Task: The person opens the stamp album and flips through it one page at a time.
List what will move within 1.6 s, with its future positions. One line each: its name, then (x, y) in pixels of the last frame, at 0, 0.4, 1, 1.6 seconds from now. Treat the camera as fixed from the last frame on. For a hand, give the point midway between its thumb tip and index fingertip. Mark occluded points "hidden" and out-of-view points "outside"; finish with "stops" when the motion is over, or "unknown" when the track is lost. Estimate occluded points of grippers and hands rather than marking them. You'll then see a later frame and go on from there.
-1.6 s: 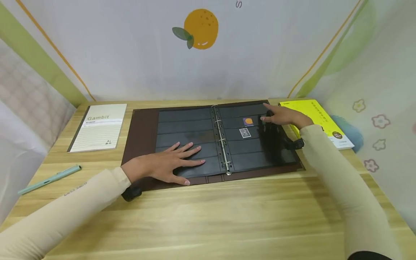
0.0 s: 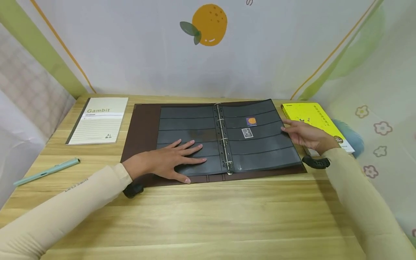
black album page with two stamps: (256, 135) (262, 130) (261, 116) hidden
right hand: (282, 121) (287, 121) (288, 99) unknown

